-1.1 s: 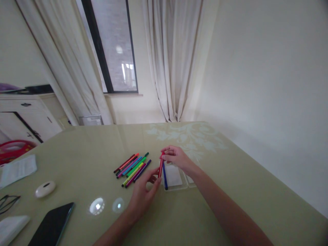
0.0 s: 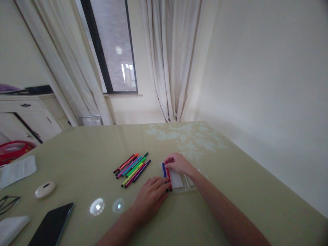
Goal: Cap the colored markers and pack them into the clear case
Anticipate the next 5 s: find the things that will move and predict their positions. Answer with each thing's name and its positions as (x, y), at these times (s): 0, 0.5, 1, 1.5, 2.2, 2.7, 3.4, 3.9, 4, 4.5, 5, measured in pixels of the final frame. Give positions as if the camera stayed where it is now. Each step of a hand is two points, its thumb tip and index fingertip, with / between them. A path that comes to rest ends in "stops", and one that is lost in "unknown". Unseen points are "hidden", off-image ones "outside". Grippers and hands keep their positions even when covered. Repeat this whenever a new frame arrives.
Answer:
dark purple marker: (142, 172) (142, 172) (146, 169) (161, 171) (168, 176) (165, 178) stops
magenta marker: (135, 176) (135, 176) (135, 176) (135, 176) (135, 176) (135, 176) (135, 176) (141, 168) (140, 170) (151, 173) (170, 170)
left hand: (166, 193)/(172, 185) (165, 190)/(169, 180) (143, 172)/(141, 173) (161, 180)/(162, 181) (165, 195)/(171, 186) (166, 195)/(171, 187) (169, 195)/(172, 189) (141, 170)/(143, 169) (138, 171)/(139, 171) (155, 172)/(155, 173) (167, 191)/(169, 187)
right hand: (165, 166)/(164, 164) (166, 168)/(165, 163) (167, 158)/(166, 158) (161, 156)/(161, 152) (166, 161)/(167, 161) (165, 168)/(164, 166) (167, 176)/(164, 171) (166, 178)/(162, 165) (166, 178)/(162, 166) (156, 163)/(156, 162) (167, 154)/(168, 154)

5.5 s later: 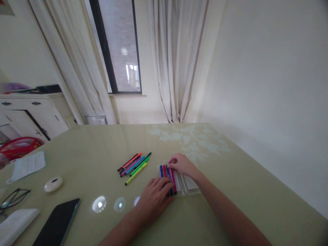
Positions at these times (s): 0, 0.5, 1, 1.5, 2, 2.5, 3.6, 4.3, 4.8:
yellow marker: (136, 174) (136, 174) (144, 165) (152, 169) (173, 170) (174, 178) (170, 178) stops
bright green marker: (139, 167) (139, 167) (139, 167) (139, 167) (139, 167) (139, 167) (142, 166) (161, 165) (177, 174)
left hand: (171, 197)/(175, 186) (172, 197)/(176, 188) (143, 171)/(144, 170) (151, 171)/(151, 174) (166, 183)/(169, 180) (170, 195)/(176, 183) (138, 168)/(136, 171) (160, 171)/(160, 178) (173, 198)/(179, 184)
right hand: (169, 166)/(168, 166) (170, 172)/(169, 167) (170, 172)/(169, 167) (164, 162)/(163, 161) (169, 155)/(167, 154) (171, 166)/(170, 165) (169, 165)/(168, 161) (161, 165)/(158, 161) (174, 167)/(170, 160)

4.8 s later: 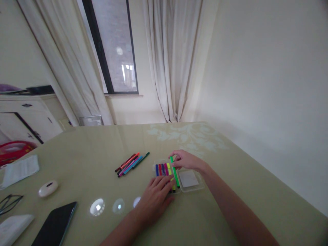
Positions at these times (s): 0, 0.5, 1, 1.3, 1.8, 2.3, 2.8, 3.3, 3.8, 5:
clear plastic marker case: (177, 177) (177, 177) (170, 180) (170, 181) (171, 175) stops
dark green marker: (141, 161) (141, 161) (141, 161) (141, 161) (144, 160) (174, 179) (179, 172) (174, 173) (173, 174) (176, 172)
light blue marker: (133, 165) (133, 165) (133, 165) (133, 165) (133, 165) (133, 165) (133, 165) (133, 165) (133, 165) (166, 162)
left hand: (172, 197)/(177, 182) (172, 195)/(180, 186) (168, 198)/(172, 188) (147, 168)/(150, 166) (140, 165)/(139, 167) (172, 183)/(171, 184) (177, 190)/(175, 168) (174, 188)/(175, 173) (174, 189)/(176, 174) (161, 166)/(162, 164)
right hand: (172, 166)/(168, 159) (173, 172)/(171, 166) (177, 167)/(177, 160) (183, 171)/(182, 165) (183, 170)/(182, 163) (181, 169)/(181, 166) (175, 159)/(175, 156) (171, 162)/(169, 160) (174, 170)/(172, 165) (162, 155)/(162, 153)

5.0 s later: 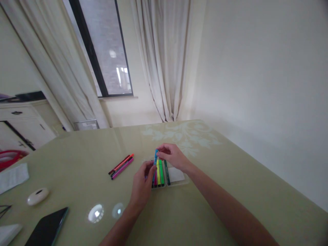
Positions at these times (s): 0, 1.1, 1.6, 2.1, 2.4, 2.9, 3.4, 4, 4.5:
light blue marker: (156, 159) (170, 167) (169, 164) (168, 164) stops
pink marker: (122, 169) (122, 169) (122, 169) (122, 169) (122, 169) (133, 165) (162, 165) (173, 169) (173, 168)
left hand: (155, 165)/(156, 163) (169, 186)/(174, 177) (169, 186)/(175, 177) (170, 186)/(176, 177) (138, 165)/(140, 165) (131, 166)/(132, 166) (159, 171)/(160, 166) (173, 186)/(179, 178) (173, 184)/(179, 177)
right hand: (155, 154)/(155, 152) (170, 163)/(168, 161) (169, 168)/(167, 161) (168, 167)/(166, 160) (167, 159)/(167, 155) (162, 158)/(162, 156) (162, 152)/(161, 151) (171, 163)/(170, 161) (172, 164)/(171, 158)

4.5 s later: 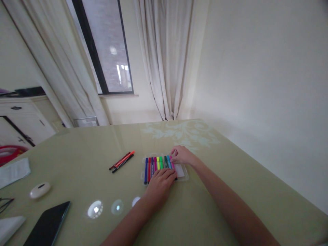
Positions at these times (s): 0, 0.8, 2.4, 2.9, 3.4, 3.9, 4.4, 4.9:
black marker: (123, 164) (132, 162) (176, 162) stops
orange marker: (124, 161) (124, 161) (124, 161) (118, 162) (156, 147) (178, 148) (181, 164) (179, 164)
left hand: (173, 181)/(179, 175) (128, 164)/(129, 163) (180, 180)/(182, 175) (177, 180)/(184, 173) (182, 180)/(183, 171) (180, 179)/(180, 174) (168, 170)/(173, 166) (181, 181)/(184, 173)
right hand: (172, 162)/(171, 156) (166, 150)/(165, 151) (165, 156)/(165, 154) (133, 156)/(132, 156) (167, 142)/(166, 141) (177, 142)/(174, 140) (173, 153)/(174, 154) (175, 156)/(175, 156)

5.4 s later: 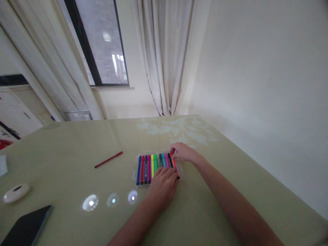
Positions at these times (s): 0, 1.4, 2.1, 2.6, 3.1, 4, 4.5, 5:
brown marker: (109, 160) (116, 157) (162, 157) (181, 167) (180, 168) (176, 173) stops
left hand: (177, 179)/(181, 174) (113, 158)/(110, 159) (162, 162)/(166, 159) (176, 180)/(178, 166) (176, 180)/(180, 171) (167, 168)/(167, 163) (140, 165)/(139, 163) (146, 158)/(147, 155)
right hand: (174, 158)/(171, 155) (171, 150)/(170, 150) (162, 150)/(163, 146) (173, 157)/(172, 152) (176, 159)/(174, 153) (176, 150)/(174, 146) (179, 159)/(178, 157) (174, 160)/(172, 155)

